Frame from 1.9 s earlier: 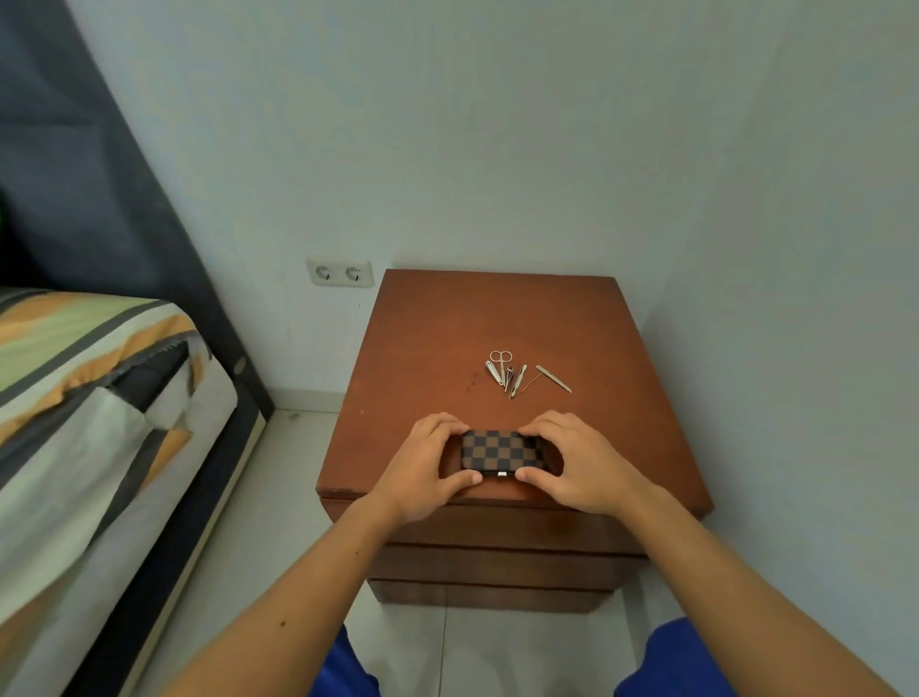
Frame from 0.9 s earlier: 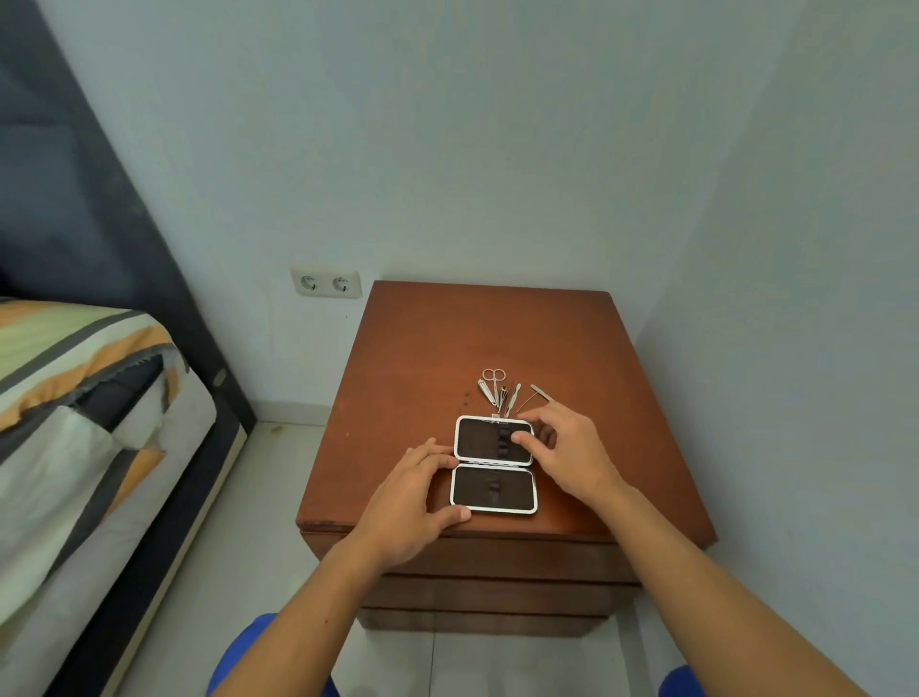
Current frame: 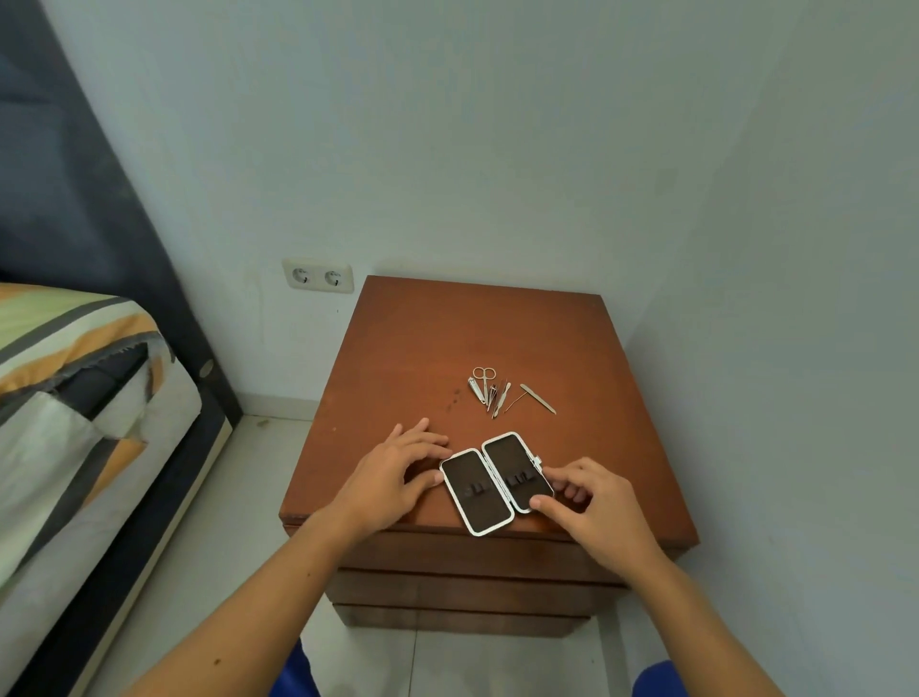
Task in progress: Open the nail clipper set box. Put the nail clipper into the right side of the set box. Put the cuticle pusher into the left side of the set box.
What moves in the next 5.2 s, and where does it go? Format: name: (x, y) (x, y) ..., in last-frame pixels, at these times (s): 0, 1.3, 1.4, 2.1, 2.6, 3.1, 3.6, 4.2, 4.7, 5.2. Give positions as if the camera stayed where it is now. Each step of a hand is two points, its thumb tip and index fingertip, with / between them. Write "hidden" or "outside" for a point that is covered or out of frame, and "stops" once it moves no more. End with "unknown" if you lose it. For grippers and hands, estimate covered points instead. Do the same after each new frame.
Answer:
silver nail clipper: (491, 397) hidden hidden (489, 407) (500, 456) (503, 469) (501, 484) stops
left hand: (440, 471)/(453, 449) (439, 444)/(450, 431) stops
right hand: (533, 503)/(536, 472) (484, 390)/(493, 377) (481, 395)/(493, 382) (476, 404)/(488, 392) (489, 455)/(498, 441) (497, 496)/(496, 453) (501, 503)/(497, 467) (496, 397)/(505, 371) (488, 401)/(498, 371) (492, 393)/(503, 371)

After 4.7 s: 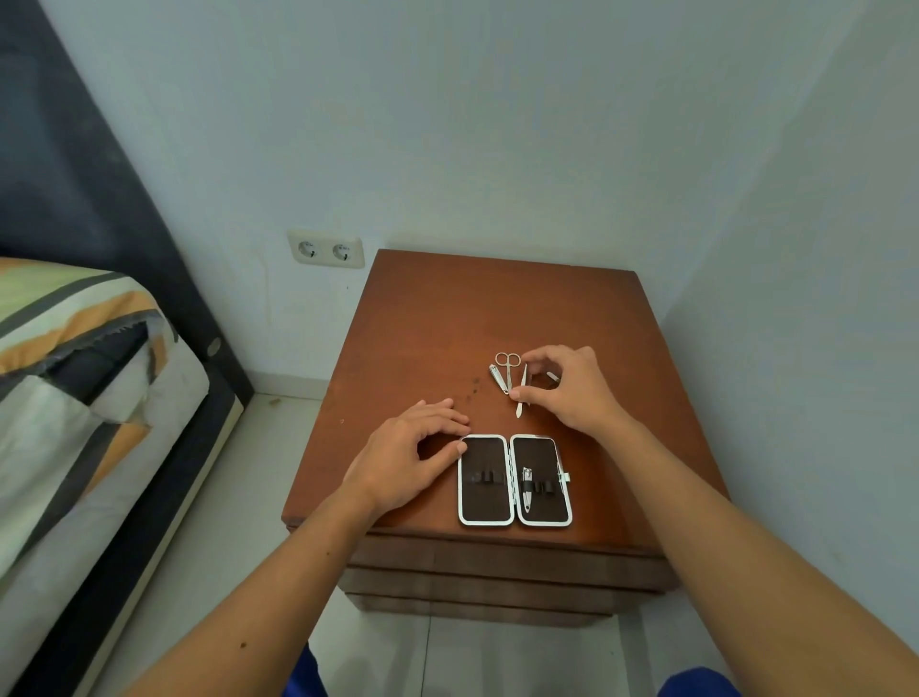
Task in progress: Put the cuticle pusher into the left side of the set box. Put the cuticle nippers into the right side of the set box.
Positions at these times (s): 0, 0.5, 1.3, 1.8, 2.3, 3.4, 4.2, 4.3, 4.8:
long silver cuticle pusher: (521, 391) (526, 392) (488, 467) (487, 478) stops
slanted silver nail clipper: (500, 378) (500, 378) (500, 378) (500, 378) (499, 378) (544, 450) (547, 483) (548, 488) (548, 493)
right hand: (510, 392)/(522, 358) (516, 385)/(528, 359) (477, 466)/(481, 425) (482, 514)/(482, 441) (496, 375)/(500, 366) (543, 441)/(538, 428) (542, 503)/(538, 459) (542, 509)/(538, 463) (540, 476)/(544, 453)

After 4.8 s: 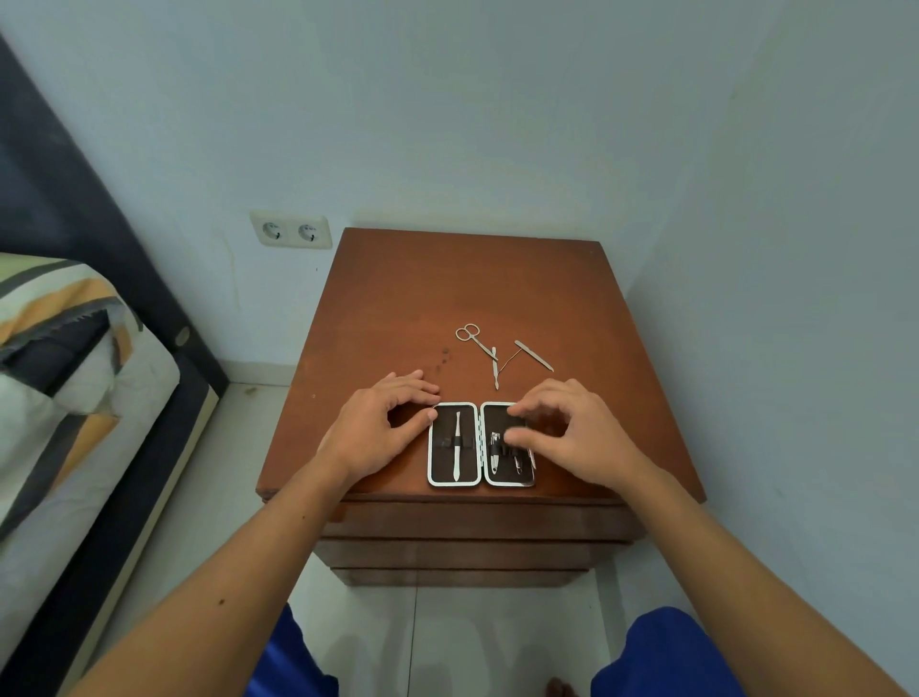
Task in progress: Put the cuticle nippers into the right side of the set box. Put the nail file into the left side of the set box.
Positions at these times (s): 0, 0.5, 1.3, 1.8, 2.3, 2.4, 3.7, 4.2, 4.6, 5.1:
small silver scissors: (474, 338) (472, 336) (479, 331) (506, 382) (503, 403) (502, 408) (504, 436) stops
short silver cuticle knife: (495, 368) (495, 368) (495, 368) (495, 368) (495, 368) (495, 368) (495, 368) (496, 364) (496, 360) (454, 402)
right hand: (507, 436)/(511, 415) (476, 333)/(469, 318) (472, 352)/(481, 318) (501, 403)/(511, 370) (502, 423)/(505, 386) (500, 424)/(504, 390) (502, 455)/(504, 411) (484, 374)/(493, 337) (487, 369)/(491, 332) (443, 411)/(459, 378)

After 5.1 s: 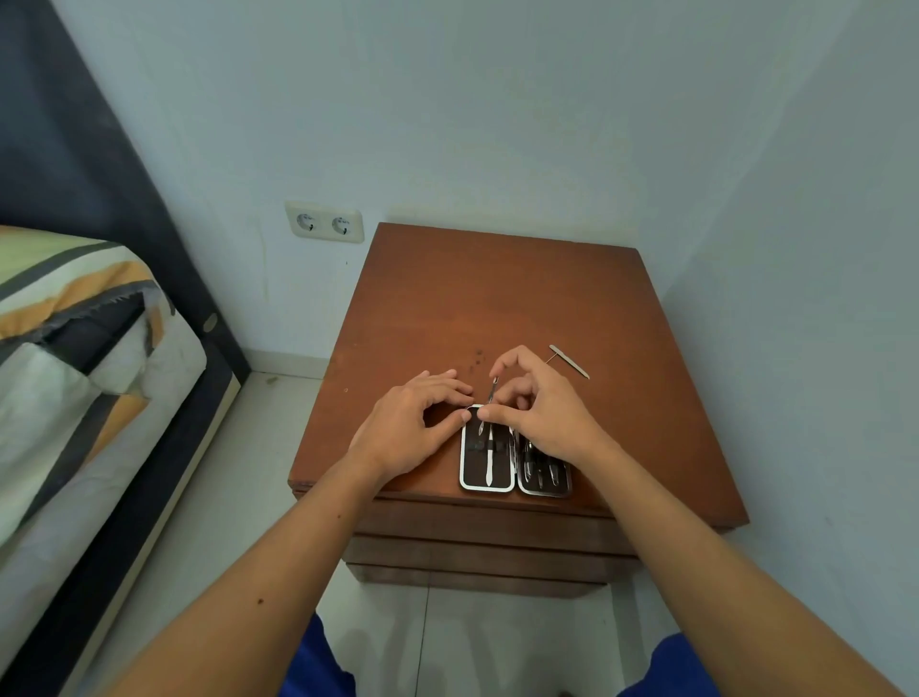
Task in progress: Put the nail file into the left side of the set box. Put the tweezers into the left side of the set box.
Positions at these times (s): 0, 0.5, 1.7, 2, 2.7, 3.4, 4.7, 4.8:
short silver cuticle knife: (488, 405) (473, 414) (471, 438) (471, 451) stops
thin metal manicure stick: (549, 359) (549, 359) (549, 359) (549, 359) (549, 359) (527, 368) (484, 400) (483, 401)
right hand: (478, 413)/(495, 381) (464, 427)/(474, 391) (466, 453)/(471, 409) (465, 471)/(471, 422) (550, 365)/(546, 362) (533, 371)/(528, 378) (473, 417)/(483, 383) (474, 414)/(481, 377)

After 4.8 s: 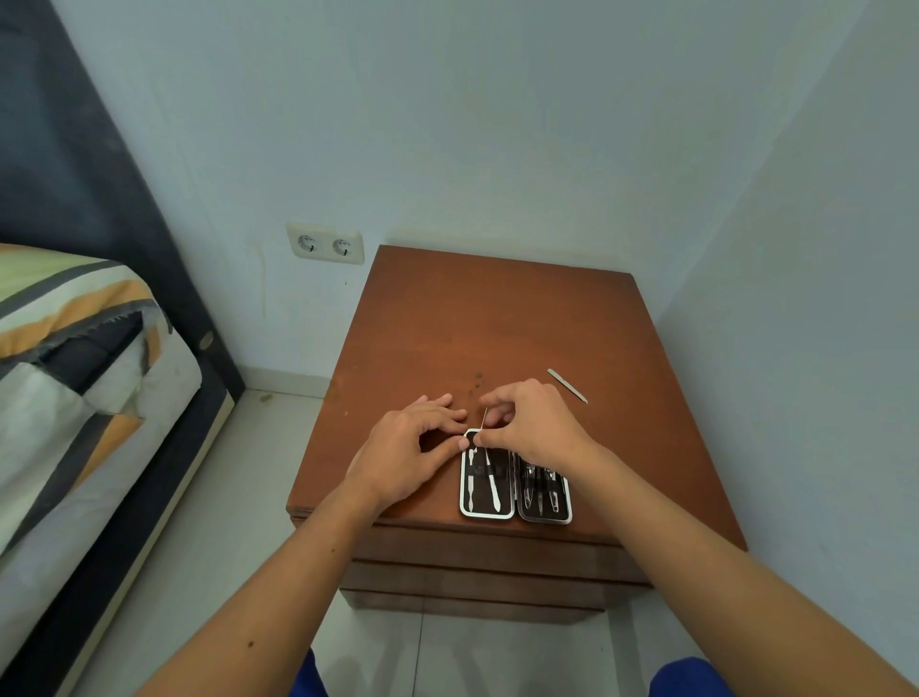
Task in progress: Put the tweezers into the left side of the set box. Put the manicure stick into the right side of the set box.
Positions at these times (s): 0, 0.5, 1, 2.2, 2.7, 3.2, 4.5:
thin metal manicure stick: (482, 425) (483, 434) (480, 445) (480, 472) stops
flat silver tweezers: (567, 387) (567, 387) (567, 387) (567, 387) (567, 387) (561, 382) (521, 391)
right hand: (474, 439)/(481, 401) (478, 446)/(478, 410) (478, 458)/(474, 417) (474, 496)/(478, 441) (522, 422)/(523, 402) (561, 385)/(564, 386) (515, 398)/(505, 365)

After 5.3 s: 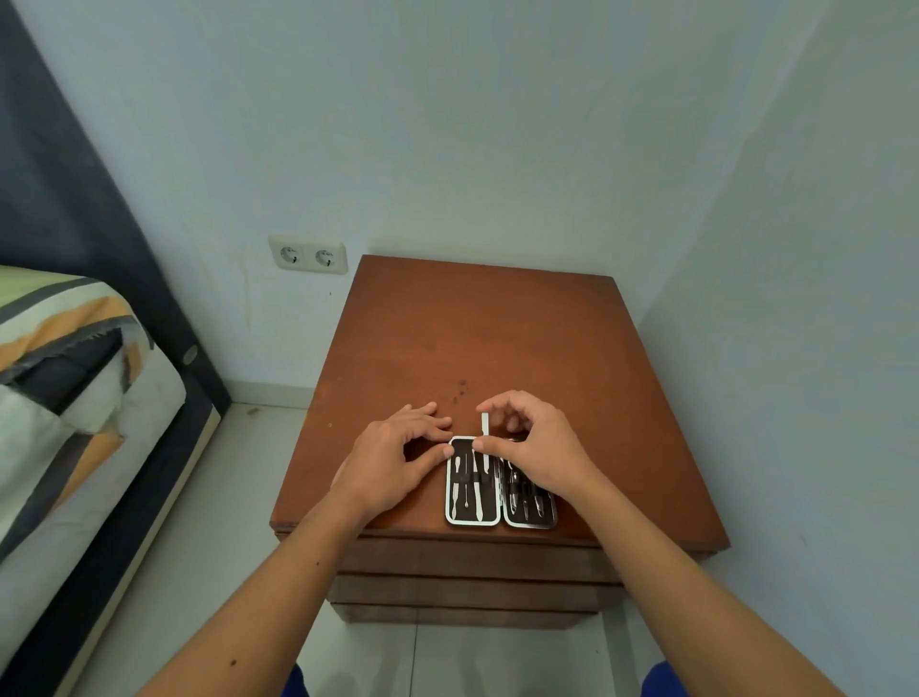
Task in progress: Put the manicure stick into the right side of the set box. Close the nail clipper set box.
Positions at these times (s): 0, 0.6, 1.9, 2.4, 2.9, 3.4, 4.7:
checkered manicure case: (500, 481) (500, 481) (500, 481) (509, 455) (505, 454) (495, 452) (494, 454)
silver nail clipper: (513, 493) (513, 493) (513, 493) (527, 457) hidden hidden hidden
long silver cuticle pusher: (475, 484) (475, 484) (475, 484) (490, 472) hidden hidden hidden
slanted silver nail clipper: (537, 497) (537, 497) (537, 497) (547, 445) hidden hidden hidden
small silver scissors: (523, 477) (523, 477) (523, 477) (522, 433) hidden hidden hidden
short silver cuticle knife: (455, 487) (455, 487) (455, 487) (476, 484) hidden hidden hidden
flat silver tweezers: (485, 440) (486, 468) (488, 487) (504, 470) hidden hidden hidden
left hand: (449, 446)/(454, 429) (449, 446)/(454, 429) (450, 447)/(453, 431) (458, 457)/(454, 441) (461, 467)/(461, 449) (467, 465)/(461, 413) (353, 541)/(278, 473)
right hand: (474, 445)/(480, 414) (482, 482)/(481, 427) (556, 480)/(562, 462) (558, 450)/(538, 415) (519, 484)/(505, 453) (507, 475)/(502, 435) (627, 558)/(719, 508)

